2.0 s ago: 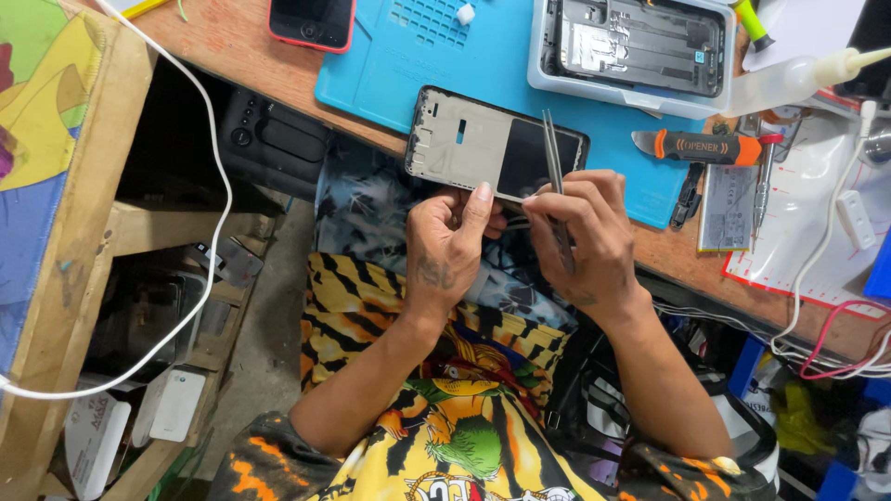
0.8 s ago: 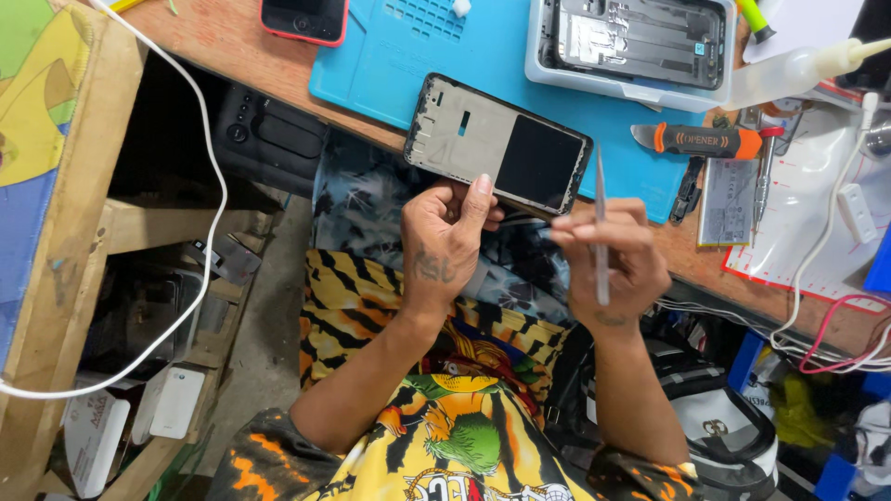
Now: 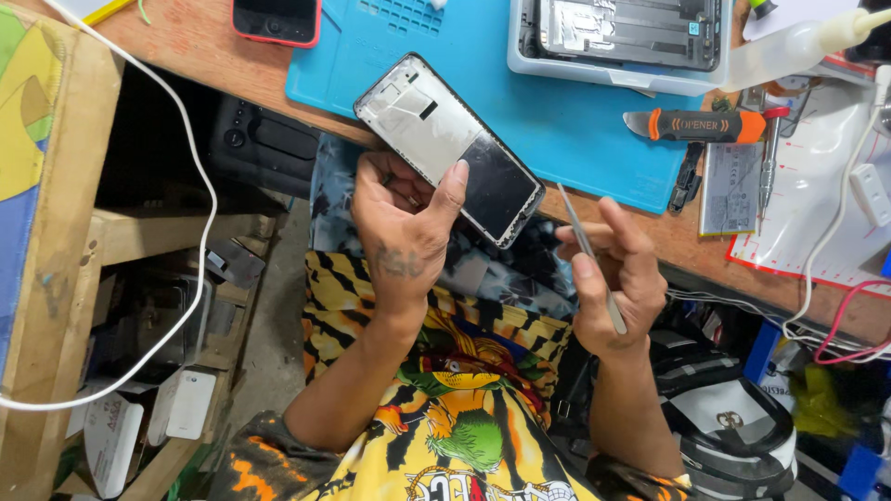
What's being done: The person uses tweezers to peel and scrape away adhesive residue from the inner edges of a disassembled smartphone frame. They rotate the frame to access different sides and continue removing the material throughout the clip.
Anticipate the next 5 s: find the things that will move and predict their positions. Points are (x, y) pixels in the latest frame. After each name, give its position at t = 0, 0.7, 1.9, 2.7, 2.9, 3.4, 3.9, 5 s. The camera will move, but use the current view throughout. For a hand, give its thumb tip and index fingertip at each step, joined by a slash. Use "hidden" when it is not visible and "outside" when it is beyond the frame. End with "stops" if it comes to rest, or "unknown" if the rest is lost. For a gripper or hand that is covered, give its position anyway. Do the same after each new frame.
black and silver smartphone frame: (448, 150) (448, 151) (447, 150) (466, 198) (463, 196) (454, 196) (463, 200) (449, 200)
metal tweezers: (590, 257) (582, 254) (579, 227) (596, 210) (606, 205) (647, 215) (609, 222) (647, 230)
left hand: (458, 164)/(427, 168) (462, 160)/(432, 139) (460, 159)/(430, 132) (479, 225)/(454, 214) (474, 219)/(449, 203) (464, 212)/(440, 187) (473, 223)/(451, 204) (453, 210)/(430, 185)
right hand: (594, 258)/(599, 218) (574, 245)/(572, 232) (567, 225)/(576, 205) (534, 226)/(560, 228) (544, 223)/(572, 222) (590, 240)/(620, 246) (543, 243)/(569, 237) (587, 238)/(614, 240)

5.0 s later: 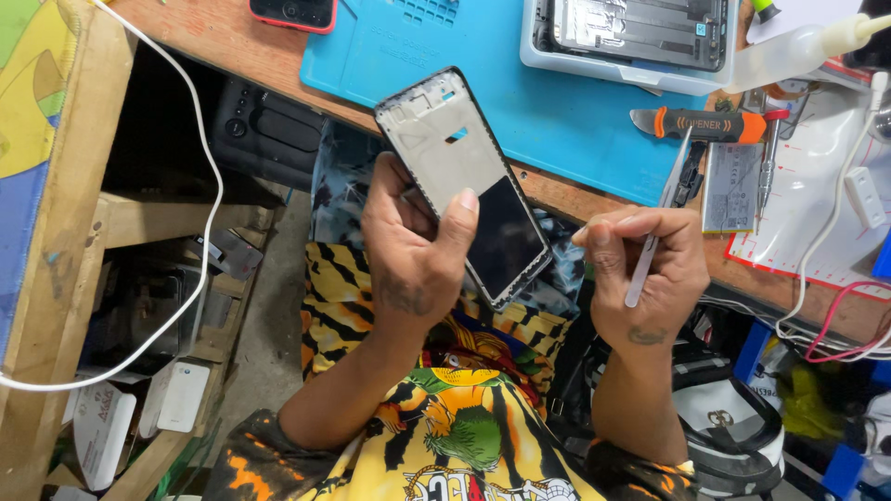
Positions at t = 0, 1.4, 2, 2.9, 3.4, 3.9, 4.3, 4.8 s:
black and silver smartphone frame: (464, 184) (469, 190) (463, 188) (465, 192) (457, 179) (467, 186) (468, 197) (464, 238)
metal tweezers: (659, 218) (610, 250) (596, 247) (607, 249) (613, 267) (601, 261) (594, 259) (584, 239)
left hand: (468, 193)/(444, 168) (475, 239)/(443, 219) (468, 231)/(434, 218) (450, 201)/(440, 158) (436, 200)/(434, 138) (450, 207)/(444, 155) (463, 222)/(451, 168) (467, 245)/(459, 206)
right hand: (598, 226)/(625, 228) (574, 259)/(575, 254) (562, 262)/(565, 256) (575, 270)/(576, 267) (564, 289)/(573, 281) (546, 297)/(562, 254) (548, 270)/(562, 283) (573, 241)/(555, 256)

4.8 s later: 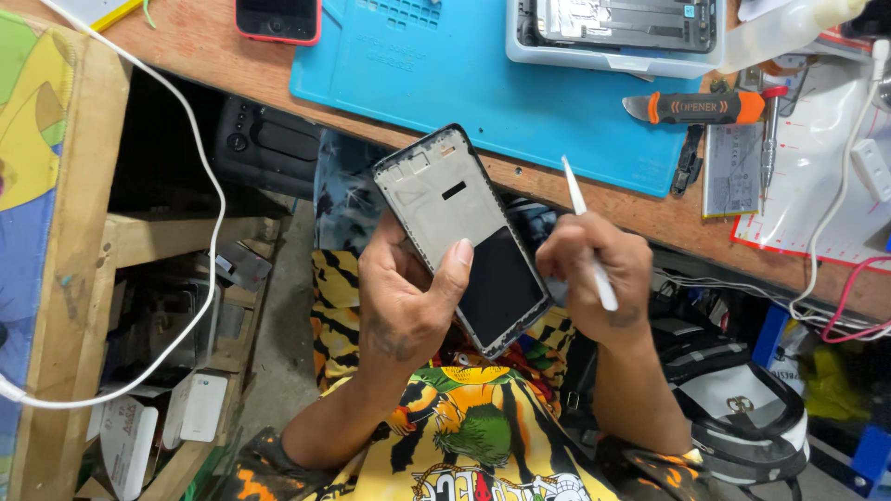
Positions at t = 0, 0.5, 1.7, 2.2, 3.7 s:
black and silver smartphone frame: (462, 239) (466, 201) (561, 132) stops
metal tweezers: (588, 232) (700, 241) (682, 169) (703, 186) (703, 186)
left hand: (465, 247)/(456, 208) (468, 205)/(455, 177) (424, 210)/(441, 188) (488, 248)/(495, 240) (381, 482)/(456, 333)
right hand: (572, 236)/(557, 252) (672, 220)/(684, 199) (689, 190)/(710, 174) (571, 274)/(559, 277) (436, 413)/(440, 351)

